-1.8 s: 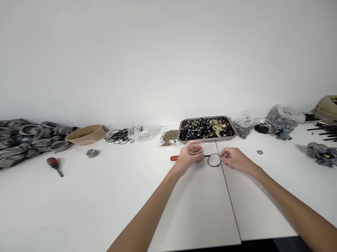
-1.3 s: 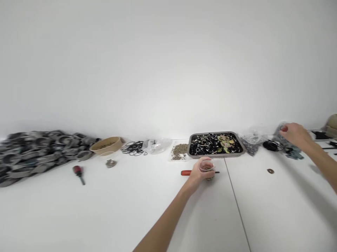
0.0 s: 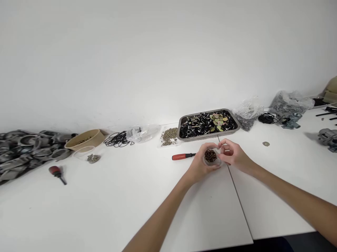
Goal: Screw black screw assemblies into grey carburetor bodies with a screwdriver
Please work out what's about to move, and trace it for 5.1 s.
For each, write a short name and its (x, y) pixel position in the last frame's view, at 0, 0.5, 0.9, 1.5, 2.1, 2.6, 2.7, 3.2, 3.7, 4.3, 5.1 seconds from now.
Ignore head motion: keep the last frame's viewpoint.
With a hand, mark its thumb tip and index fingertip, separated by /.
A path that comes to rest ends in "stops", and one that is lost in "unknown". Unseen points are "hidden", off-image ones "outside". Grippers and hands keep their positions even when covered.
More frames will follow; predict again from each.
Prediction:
left hand: (220, 166)/(218, 147) (221, 166)/(219, 147) (220, 166)/(218, 147) (219, 165)/(220, 148) (219, 164)/(218, 146) (213, 164)/(223, 151) (214, 163)/(223, 151) (215, 162)/(223, 150) stops
right hand: (217, 154)/(220, 149) (223, 155)/(221, 149) (220, 154)/(220, 150) (219, 143)/(217, 151) (228, 153)/(218, 150) (222, 163)/(215, 160) (222, 163)/(216, 163) (219, 163)/(213, 155) (217, 164)/(214, 162) stops

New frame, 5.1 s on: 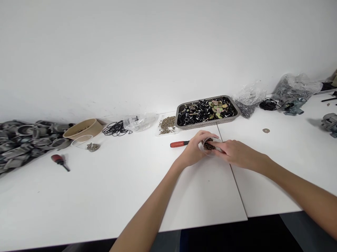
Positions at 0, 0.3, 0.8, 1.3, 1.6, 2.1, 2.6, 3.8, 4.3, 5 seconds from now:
clear plastic cup of brass screws: (208, 145) (208, 145) (206, 143) (178, 137) (160, 136) (131, 136) (62, 166) (36, 178) hidden hidden
left hand: (213, 150)/(218, 138) (213, 150)/(218, 138) (213, 149)/(213, 134) (200, 132)/(197, 122) (198, 132)/(192, 122) (163, 130)/(157, 118) (90, 151)/(82, 145) (81, 162)/(63, 164) (186, 144)/(186, 145) (185, 147)/(186, 147)
right hand: (213, 151)/(210, 149) (214, 151)/(213, 153) (223, 133)/(226, 144) (219, 138)/(225, 148) (216, 141)/(223, 151) (219, 139)/(225, 149) (219, 141)/(226, 150) (219, 142)/(226, 148) (218, 141)/(224, 148) (228, 140)/(236, 139)

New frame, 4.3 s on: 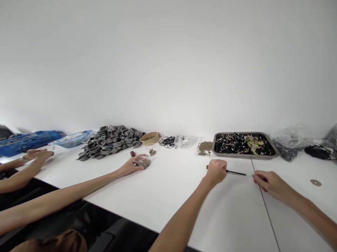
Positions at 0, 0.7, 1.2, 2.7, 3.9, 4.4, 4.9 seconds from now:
red-handled screwdriver: (222, 169) (222, 170) (222, 170) (222, 170) (227, 161) (225, 161) (223, 164)
left hand: (220, 170)/(220, 171) (218, 172)/(220, 173) (218, 172)/(219, 172) (216, 168)/(220, 171) (229, 159)/(226, 159) (230, 160)/(225, 160) (228, 162)/(222, 165)
right hand: (251, 176)/(257, 186) (262, 179)/(272, 179) (253, 172)/(267, 180) (253, 177)/(266, 184) (255, 180)/(266, 184) stops

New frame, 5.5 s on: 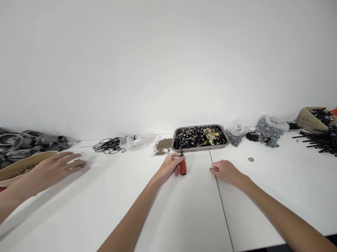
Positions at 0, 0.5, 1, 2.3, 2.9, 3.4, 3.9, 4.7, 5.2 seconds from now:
left hand: (187, 155)/(181, 159) (188, 157)/(183, 160) (187, 157)/(183, 160) (185, 153)/(181, 156) (183, 160)/(185, 156) (181, 165)/(186, 162) stops
right hand: (214, 169)/(222, 170) (213, 168)/(221, 170) (240, 146)/(243, 149) (226, 120)/(224, 120) (204, 143)/(202, 142) (204, 142)/(203, 143) (204, 142)/(203, 143) (205, 143)/(205, 142) (204, 139)/(204, 142)

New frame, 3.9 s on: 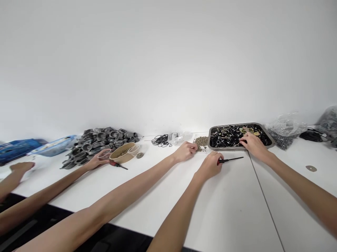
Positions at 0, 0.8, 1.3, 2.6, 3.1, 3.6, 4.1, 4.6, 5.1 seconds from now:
right hand: (239, 142)/(238, 143) (240, 142)/(240, 141) (239, 139)/(239, 141) (239, 139)/(238, 140) (222, 145)/(220, 143) (229, 140)/(224, 140) (222, 139)/(219, 124) (220, 149)/(210, 134) (219, 148)/(212, 133)

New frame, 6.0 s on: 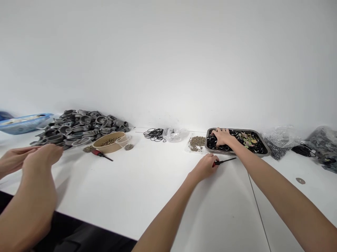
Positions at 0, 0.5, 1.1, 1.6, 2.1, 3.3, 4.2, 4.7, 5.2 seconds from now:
red-handled screwdriver: (217, 163) (217, 162) (215, 162) (210, 153) (178, 137) (181, 138) (165, 133) (159, 134) (121, 146)
left hand: (215, 165)/(219, 163) (215, 165)/(219, 163) (204, 150)/(202, 149) (207, 148)/(206, 150) (177, 132)/(175, 135) (181, 133)/(178, 134) (158, 127)/(158, 132) (152, 126)/(151, 133) (127, 140)/(122, 143)
right hand: (217, 146)/(213, 135) (218, 143)/(213, 134) (219, 144)/(213, 134) (231, 148)/(229, 138) (246, 165)/(243, 164) (244, 168)/(241, 168) stops

